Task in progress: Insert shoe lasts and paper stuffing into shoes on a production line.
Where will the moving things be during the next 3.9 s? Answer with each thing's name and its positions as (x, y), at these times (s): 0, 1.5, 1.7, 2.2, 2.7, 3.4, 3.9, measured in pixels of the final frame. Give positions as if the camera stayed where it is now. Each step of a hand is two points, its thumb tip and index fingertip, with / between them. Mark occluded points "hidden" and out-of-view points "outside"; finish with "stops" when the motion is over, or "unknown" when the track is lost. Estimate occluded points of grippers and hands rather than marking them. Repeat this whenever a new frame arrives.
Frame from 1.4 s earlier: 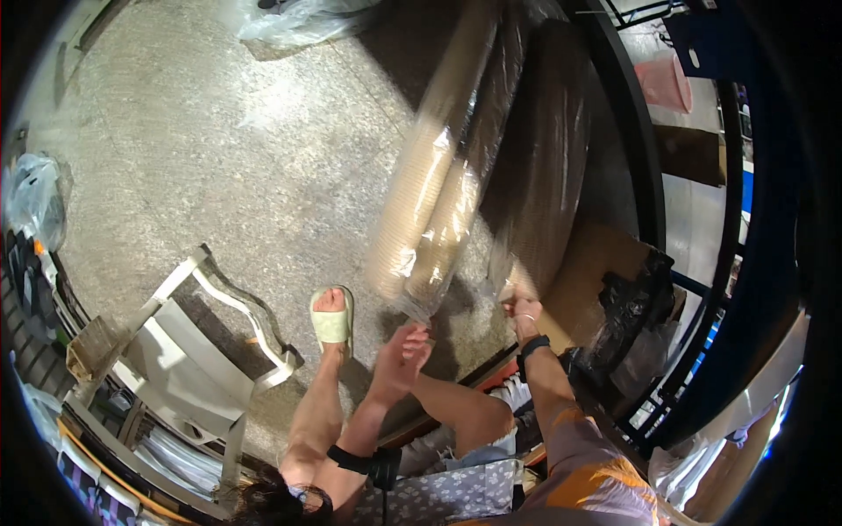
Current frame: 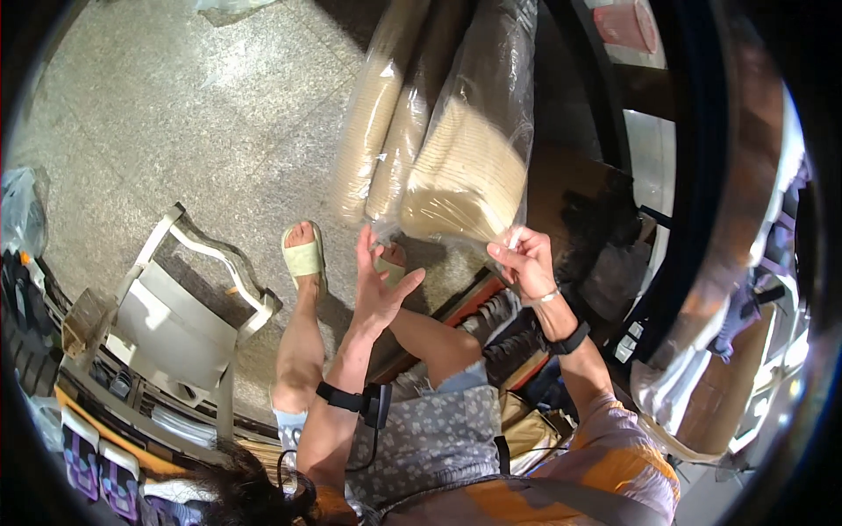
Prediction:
clear bag of nested cardboard inserts: (476, 138) (499, 251) (499, 251) (499, 251) hidden hidden hidden
left hand: (421, 273)/(377, 229) (516, 389)/(505, 346) (532, 398)/(529, 346) unknown
right hand: (489, 248)/(507, 256) (583, 381)/(594, 361) (683, 319)/(713, 283) (670, 99)/(709, 118) (781, 150)/(778, 129) unknown

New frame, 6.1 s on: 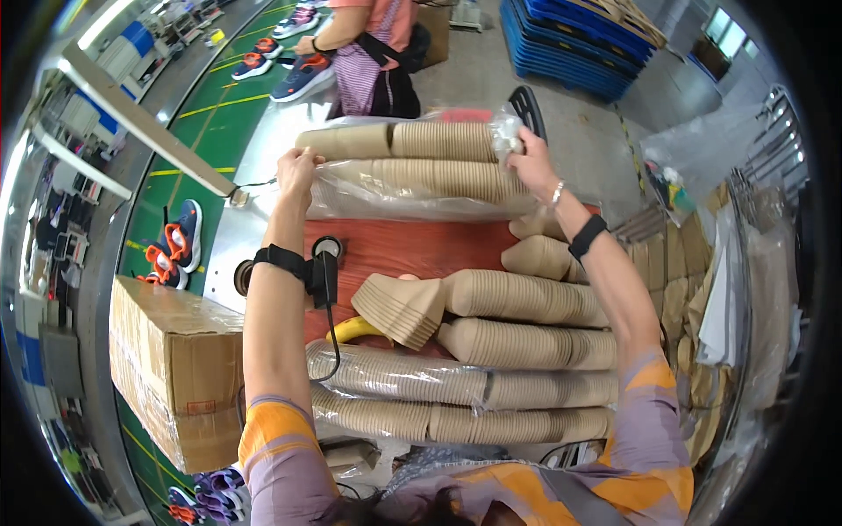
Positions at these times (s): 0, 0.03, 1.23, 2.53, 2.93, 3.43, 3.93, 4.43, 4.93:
pair of short stacks of brown shoe forms: (539, 247) (539, 247) (573, 258) (568, 243) (617, 246) outside outside outside outside
left hand: (306, 147)/(309, 151) (317, 145)/(318, 150) (477, 275)/(475, 267) (551, 269)/(562, 205) (566, 316)/(607, 237) outside outside outside outside
right hand: (515, 153)/(511, 137) (513, 155)/(511, 141) (611, 261)/(608, 254) (568, 256)/(563, 237) (655, 276)/(666, 238) (294, 517)/(274, 491) (234, 524)/(225, 520) outside outside

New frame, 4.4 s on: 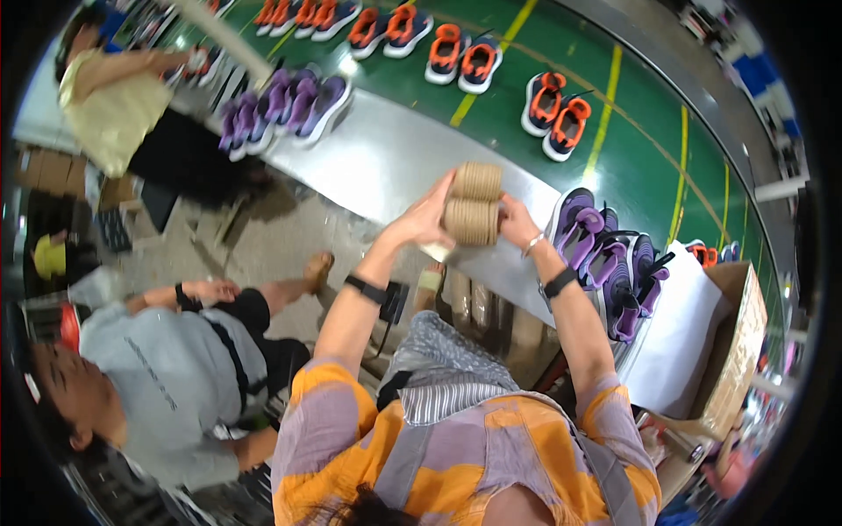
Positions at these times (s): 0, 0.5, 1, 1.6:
single brown cardboard shoe form: hidden hidden (543, 197) (600, 317)
left hand: (449, 238)/(451, 164) (489, 205)/(498, 169) (543, 179)/(557, 166) (608, 306)/(606, 304)
right hand: (500, 219)/(490, 197) (494, 196)/(493, 198) (598, 202)/(592, 205) (650, 299)/(654, 298)

